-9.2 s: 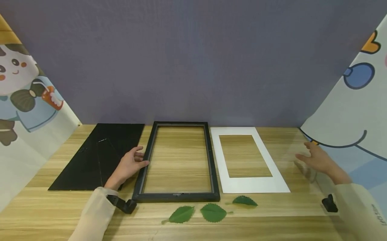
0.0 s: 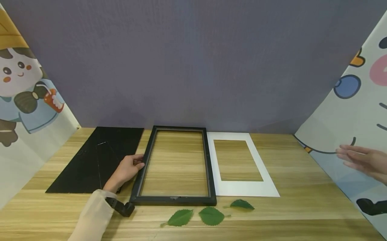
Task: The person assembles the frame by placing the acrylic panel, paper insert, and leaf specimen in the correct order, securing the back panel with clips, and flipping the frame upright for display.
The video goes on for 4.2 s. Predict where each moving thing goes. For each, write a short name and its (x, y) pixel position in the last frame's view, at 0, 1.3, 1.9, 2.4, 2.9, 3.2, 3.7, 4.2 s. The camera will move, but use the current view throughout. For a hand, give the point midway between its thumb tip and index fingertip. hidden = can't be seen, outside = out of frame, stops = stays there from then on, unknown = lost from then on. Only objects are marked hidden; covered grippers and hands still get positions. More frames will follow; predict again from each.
clear acrylic panel: hidden (272, 154) (262, 154) (254, 154) (247, 155) (241, 155) (231, 156) (223, 157)

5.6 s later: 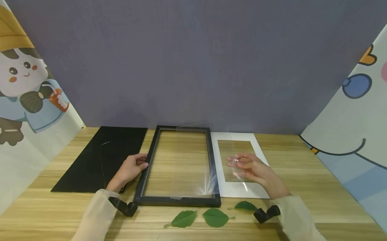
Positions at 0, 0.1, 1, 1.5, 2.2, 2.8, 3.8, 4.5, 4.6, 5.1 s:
clear acrylic panel: (209, 159) (206, 158) (195, 158) (191, 157) (186, 158) (184, 159) (182, 160) stops
right hand: (238, 163) (237, 163) (226, 162) (221, 161) (215, 160) (213, 161) (211, 166) (211, 167) (211, 166) (212, 163)

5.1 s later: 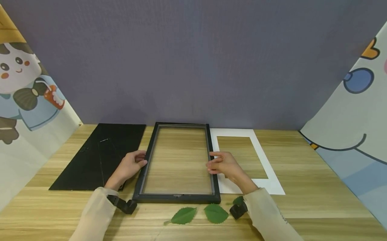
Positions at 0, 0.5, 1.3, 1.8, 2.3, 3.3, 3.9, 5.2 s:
right hand: (211, 160) (211, 161) (209, 162) (209, 163) (209, 164) (209, 163) (212, 162) (239, 162)

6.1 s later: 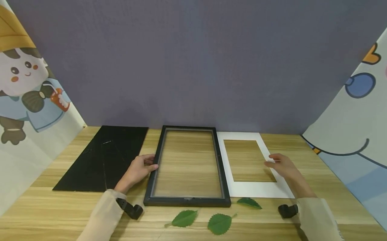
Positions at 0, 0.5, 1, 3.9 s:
white paper mat insert: (249, 161) (249, 161) (249, 161) (243, 156)
right hand: (271, 161) (280, 161) (281, 162) (276, 157)

